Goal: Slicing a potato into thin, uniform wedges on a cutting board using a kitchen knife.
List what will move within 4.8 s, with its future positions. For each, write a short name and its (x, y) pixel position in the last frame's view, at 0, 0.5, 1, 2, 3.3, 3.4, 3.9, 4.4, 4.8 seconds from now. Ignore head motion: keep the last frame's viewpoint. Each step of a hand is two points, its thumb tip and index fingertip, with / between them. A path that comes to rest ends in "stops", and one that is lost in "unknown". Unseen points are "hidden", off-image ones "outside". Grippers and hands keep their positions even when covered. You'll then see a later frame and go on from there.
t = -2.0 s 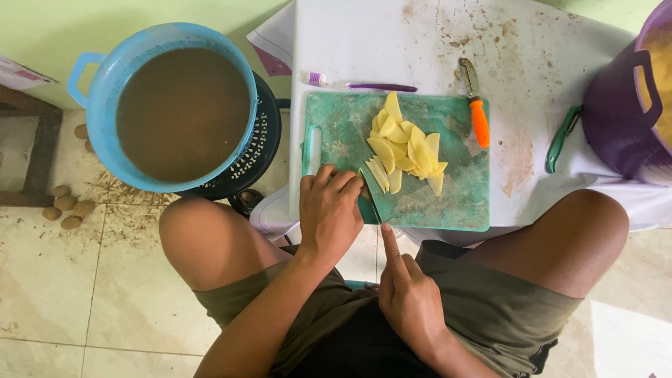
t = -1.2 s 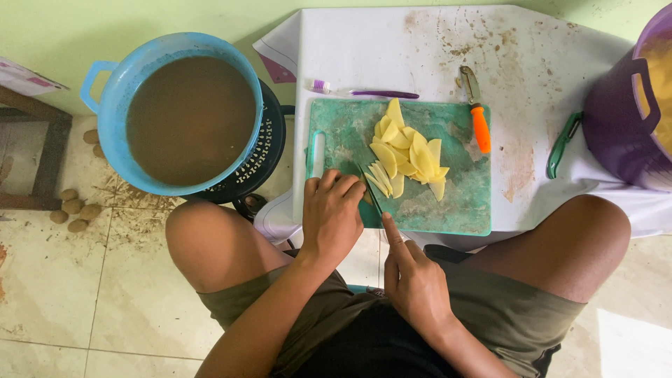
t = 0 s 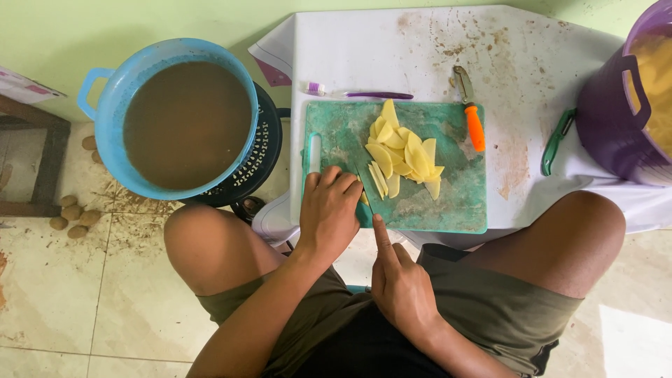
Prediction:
right hand: (384, 262)/(380, 220) (380, 258)/(377, 215) (392, 275)/(388, 233) (393, 253)/(385, 212) (381, 262)/(376, 219) (378, 261)/(376, 218) (379, 259)/(376, 216) (395, 274)/(390, 230) (390, 258)/(384, 216)

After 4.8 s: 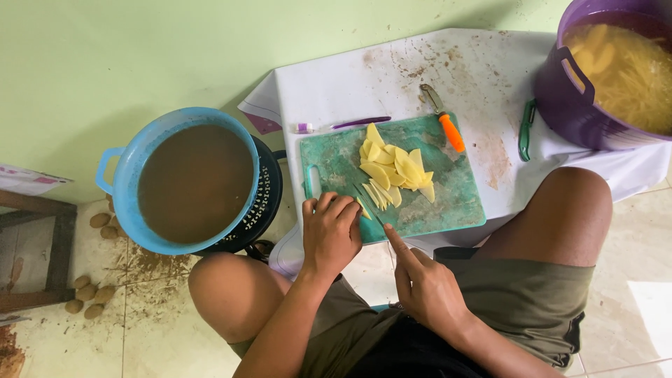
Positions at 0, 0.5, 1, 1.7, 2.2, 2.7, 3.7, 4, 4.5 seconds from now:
kitchen knife: (380, 219) (373, 222) (373, 222) (384, 223) (376, 226) (373, 223) (374, 226) (374, 227) (401, 227)
right hand: (404, 265)/(389, 226) (395, 271)/(382, 231) (395, 270)/(381, 230) (410, 273)/(396, 232) (401, 273)/(386, 233) (397, 269)/(382, 230) (403, 273)/(387, 233) (400, 273)/(385, 232) (435, 268)/(416, 239)

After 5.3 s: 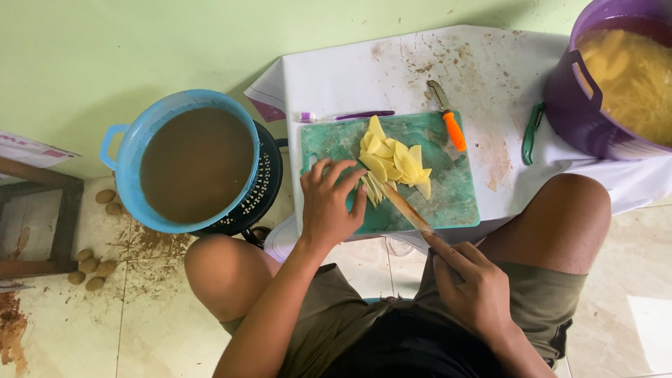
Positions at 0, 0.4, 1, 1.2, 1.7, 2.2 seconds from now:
kitchen knife: (416, 219) (432, 212) (383, 226) (394, 217) (401, 216) (433, 209)
small stack of potato slices: (374, 166) (380, 167) (336, 183) (337, 191) (353, 191) (355, 190)
left hand: (363, 186)/(365, 175) (366, 172)/(382, 158) (337, 180)/(329, 163) (336, 188)/(331, 175) (352, 193)/(347, 179) (356, 203)/(350, 170)
right hand: (443, 259)/(429, 234) (453, 253)/(444, 224) (415, 260)/(400, 230) (418, 246)/(404, 215) (425, 244)/(412, 213) (452, 241)/(445, 210)

